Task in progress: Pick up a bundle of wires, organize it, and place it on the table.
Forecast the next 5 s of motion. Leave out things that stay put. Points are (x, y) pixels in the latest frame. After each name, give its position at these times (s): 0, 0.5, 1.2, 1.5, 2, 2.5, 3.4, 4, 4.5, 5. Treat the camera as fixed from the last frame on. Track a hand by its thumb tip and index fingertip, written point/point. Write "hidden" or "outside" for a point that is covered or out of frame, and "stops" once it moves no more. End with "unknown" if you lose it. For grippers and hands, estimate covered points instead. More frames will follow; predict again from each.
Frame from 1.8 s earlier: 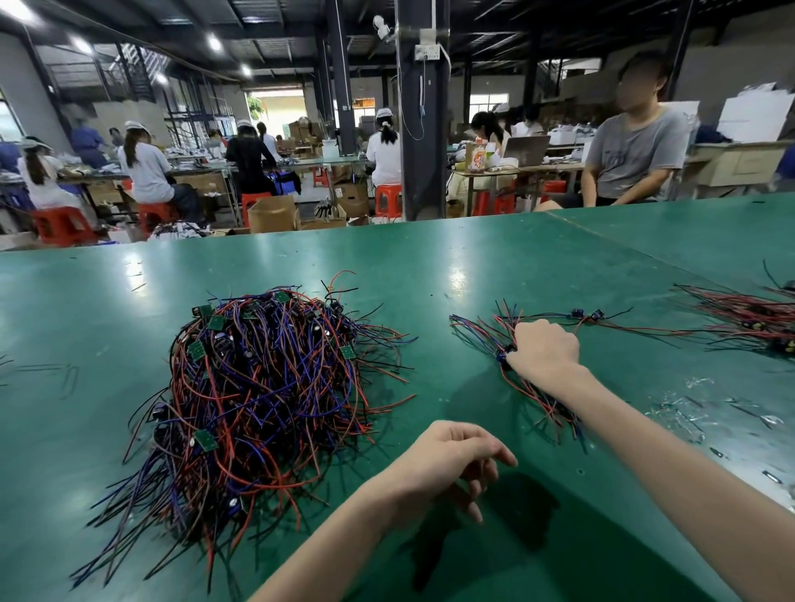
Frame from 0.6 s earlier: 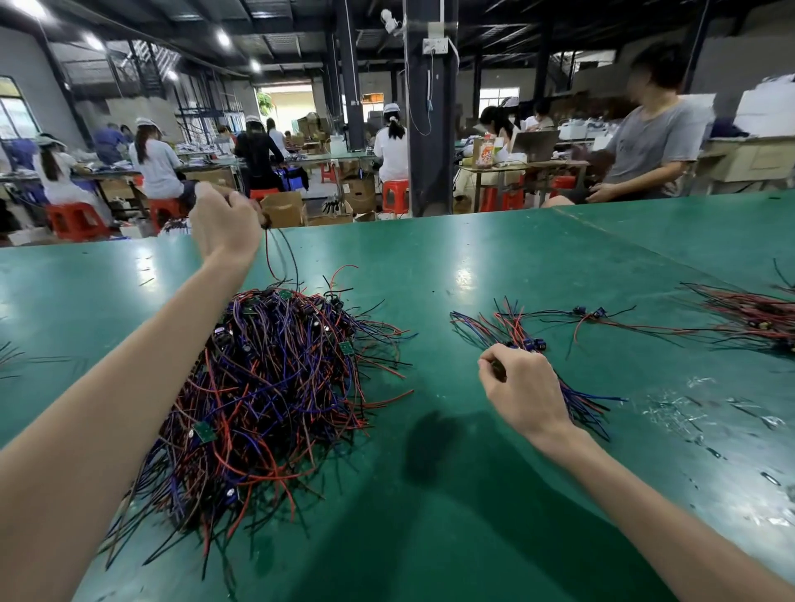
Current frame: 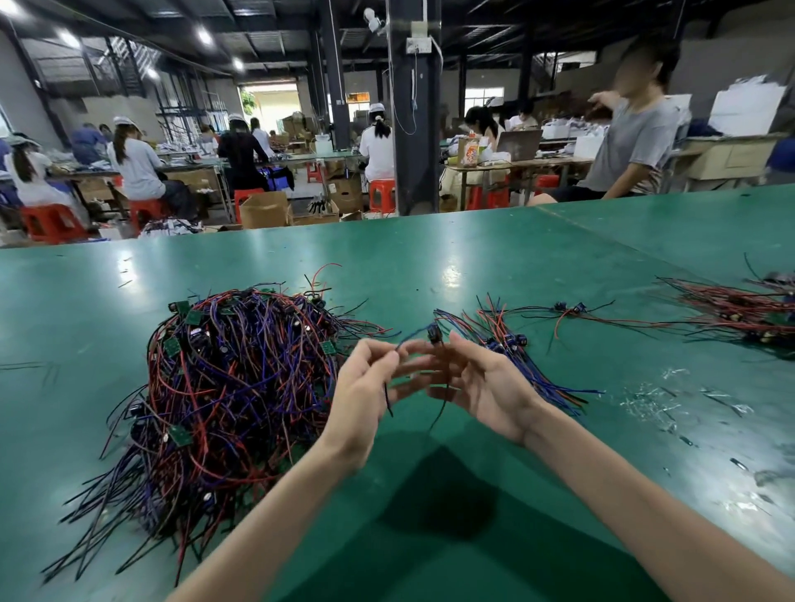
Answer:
small circuit board with red, black and blue wires: (435, 335) (426, 351) (422, 357) (429, 373) (414, 401) (420, 399) (432, 441) (428, 455) (438, 463) (441, 466)
left hand: (395, 354)/(400, 357) (406, 372)/(428, 381) (424, 385)/(441, 390) (434, 406)/(456, 408) (414, 388)/(431, 403) (421, 393)/(433, 407) (430, 421)/(442, 430) (445, 432)/(443, 442) (456, 437)/(452, 447) (459, 438)/(455, 449)
right hand: (445, 335)/(410, 352) (427, 372)/(429, 356) (431, 353)/(418, 349) (430, 361)/(410, 361) (412, 386)/(422, 386) (424, 374)/(424, 382) (458, 334)/(467, 345) (462, 323)/(467, 348) (466, 322)/(467, 345) (475, 334)/(480, 350)

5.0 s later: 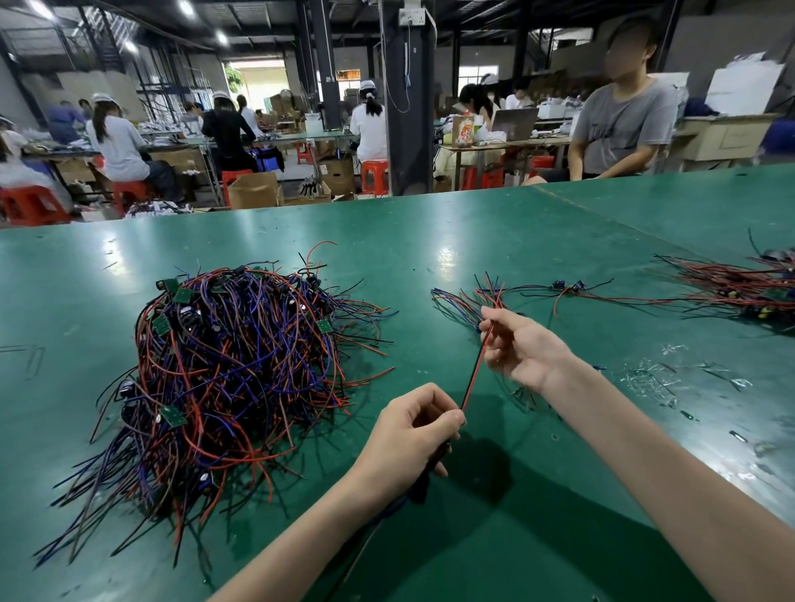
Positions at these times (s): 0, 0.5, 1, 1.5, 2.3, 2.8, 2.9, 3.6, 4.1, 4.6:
small circuit board with red, black and blue wires: (442, 443) (441, 444) (437, 440) (421, 422) (427, 424) (419, 433) (424, 433) (407, 429) (423, 434) (424, 418)
left hand: (461, 415)/(458, 425) (459, 411)/(458, 423) (456, 408)/(457, 417) (432, 389)/(435, 400) (440, 399)/(442, 410) (436, 405)/(435, 415) (438, 409)/(436, 419) (425, 406)/(424, 416) (438, 413)/(439, 424) (437, 396)/(439, 407)
right hand: (476, 311)/(481, 327) (479, 320)/(489, 331) (476, 315)/(486, 326) (451, 312)/(427, 336) (456, 316)/(459, 341) (465, 328)/(465, 340) (460, 320)/(459, 334) (462, 329)/(462, 344) (465, 319)/(459, 340) (470, 301)/(451, 329)

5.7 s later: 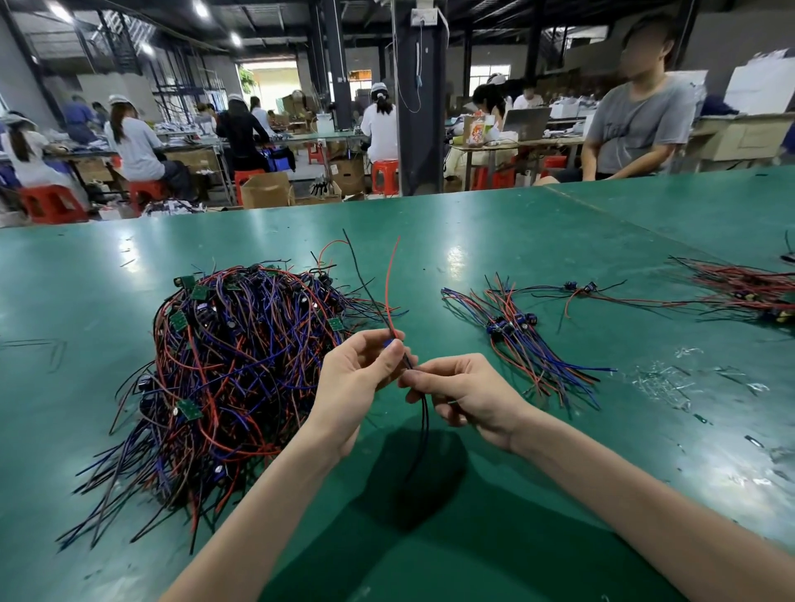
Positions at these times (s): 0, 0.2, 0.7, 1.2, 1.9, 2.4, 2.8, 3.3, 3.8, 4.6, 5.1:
small circuit board with red, black and blue wires: (395, 348) (395, 348) (359, 328) (347, 329) (349, 339) (353, 337) (377, 348) (405, 354) (519, 315) (522, 331) hidden
left hand: (399, 344)/(404, 339) (397, 343)/(400, 334) (351, 317)/(358, 312) (340, 319)/(345, 316) (343, 324)/(349, 323) (347, 323)/(355, 322) (372, 333)/(380, 331) (401, 347)/(407, 342) (408, 350)/(423, 347) (409, 364)/(424, 357) (363, 330)/(375, 320)
right hand: (404, 376)/(399, 383) (402, 379)/(400, 385) (400, 409)/(412, 415) (395, 445)/(385, 417) (408, 446)/(388, 425) (410, 458)/(403, 436) (431, 424)/(431, 418) (417, 376)/(422, 375) (518, 314)/(516, 309) (519, 338)/(530, 339) (478, 338)/(478, 341)

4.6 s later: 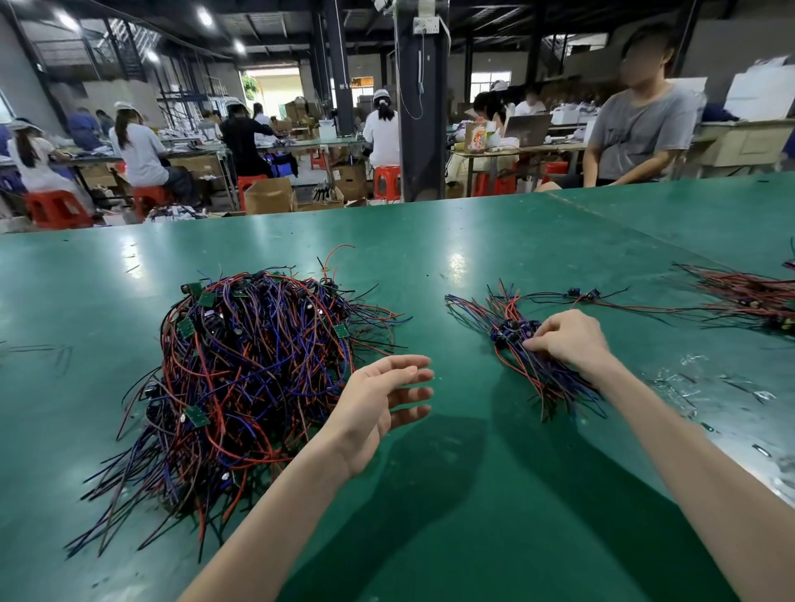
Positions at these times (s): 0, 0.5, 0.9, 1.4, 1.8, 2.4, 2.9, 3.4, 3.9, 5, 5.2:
small circuit board with red, black and blue wires: hidden hidden (329, 291) (326, 277) (423, 371) (432, 386) (438, 398) (437, 425) (429, 424) (422, 425) (423, 426)
left hand: (415, 371)/(430, 364) (369, 336)/(381, 327) (344, 328)/(333, 321) (315, 267)/(337, 277) (417, 362)/(431, 364) (427, 376)/(431, 378) (437, 385)/(453, 393) (454, 411)/(450, 418) (447, 408)/(453, 417) stops
right hand: (523, 345)/(535, 345) (484, 345)/(483, 348) (451, 380)/(454, 380) (449, 378)/(452, 379) (456, 350)/(439, 368) (434, 369)/(429, 370) (452, 351)/(457, 352) (472, 332)/(475, 339) (482, 334)/(482, 332) (487, 330)/(482, 346) (491, 325)/(485, 337)

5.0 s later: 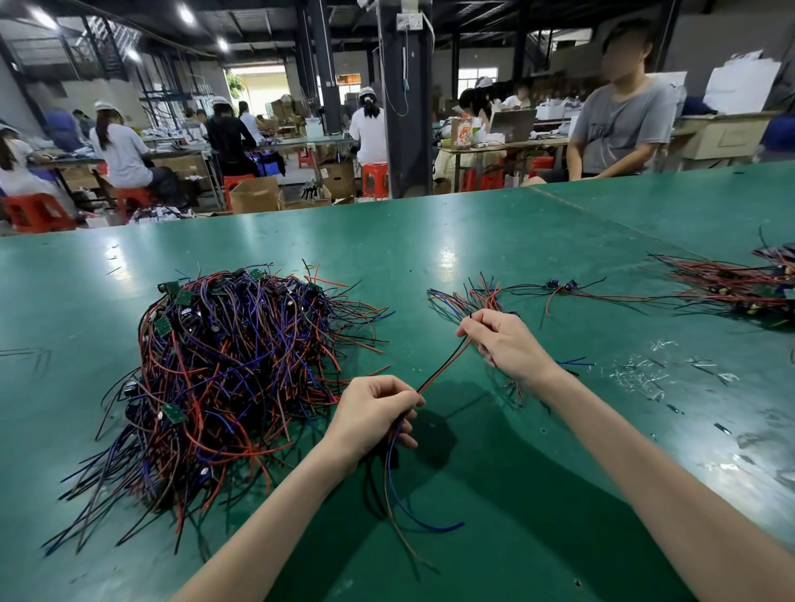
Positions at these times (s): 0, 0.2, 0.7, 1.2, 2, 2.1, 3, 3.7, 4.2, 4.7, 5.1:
left hand: (415, 399)/(421, 409) (418, 399)/(424, 409) (425, 398)/(430, 408) (425, 400)/(434, 409) (421, 399)/(428, 407) (421, 399)/(427, 409) (421, 398)/(428, 408) (434, 400)/(437, 411) (434, 400)/(444, 407) (418, 387)/(428, 393) (429, 400)/(436, 408)
right hand: (463, 322)/(459, 337) (467, 316)/(460, 328) (468, 315)/(471, 320) (469, 324)/(474, 323) (475, 322)/(476, 322) (474, 320)/(476, 322) (475, 312)/(475, 313) (486, 320)/(495, 320) (487, 324)/(495, 326) (474, 302)/(453, 323) (465, 316)/(451, 326)

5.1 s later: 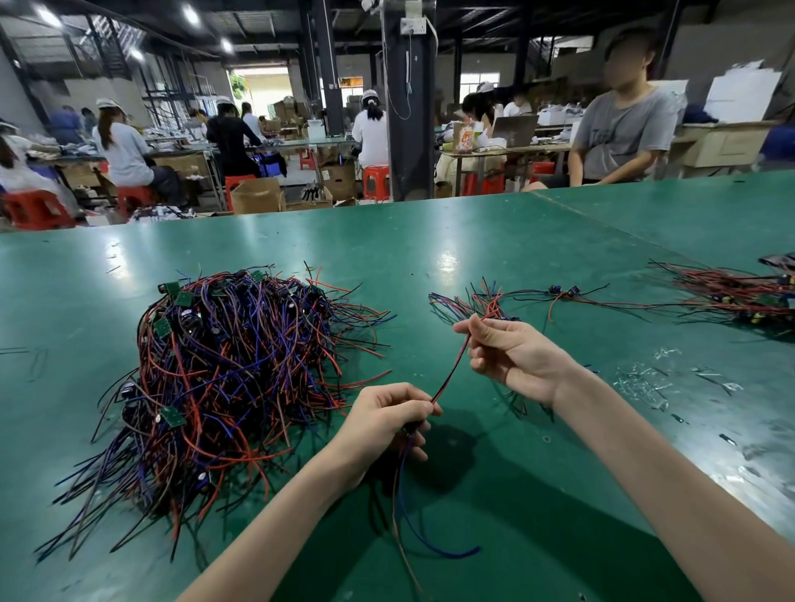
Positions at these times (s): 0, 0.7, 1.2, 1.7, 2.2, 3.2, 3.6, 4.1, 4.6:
small circuit board with red, black and blue wires: (412, 425) (416, 423) (417, 427) (416, 429) (424, 434) (437, 446) (438, 443) (435, 434) (433, 433)
left hand: (431, 407)/(438, 416) (430, 405)/(438, 413) (434, 407)/(437, 416) (434, 410)/(437, 419) (446, 414)/(450, 424) (461, 420)/(470, 424) (460, 417)/(468, 426) (452, 412)/(461, 426) (449, 409)/(460, 422)
right hand: (469, 322)/(455, 332) (455, 331)/(465, 332) (465, 319)/(475, 341) (472, 318)/(462, 328) (484, 313)/(477, 328) (470, 346)/(462, 344) (475, 329)/(471, 335) (475, 312)/(483, 325) (479, 303)/(469, 329)

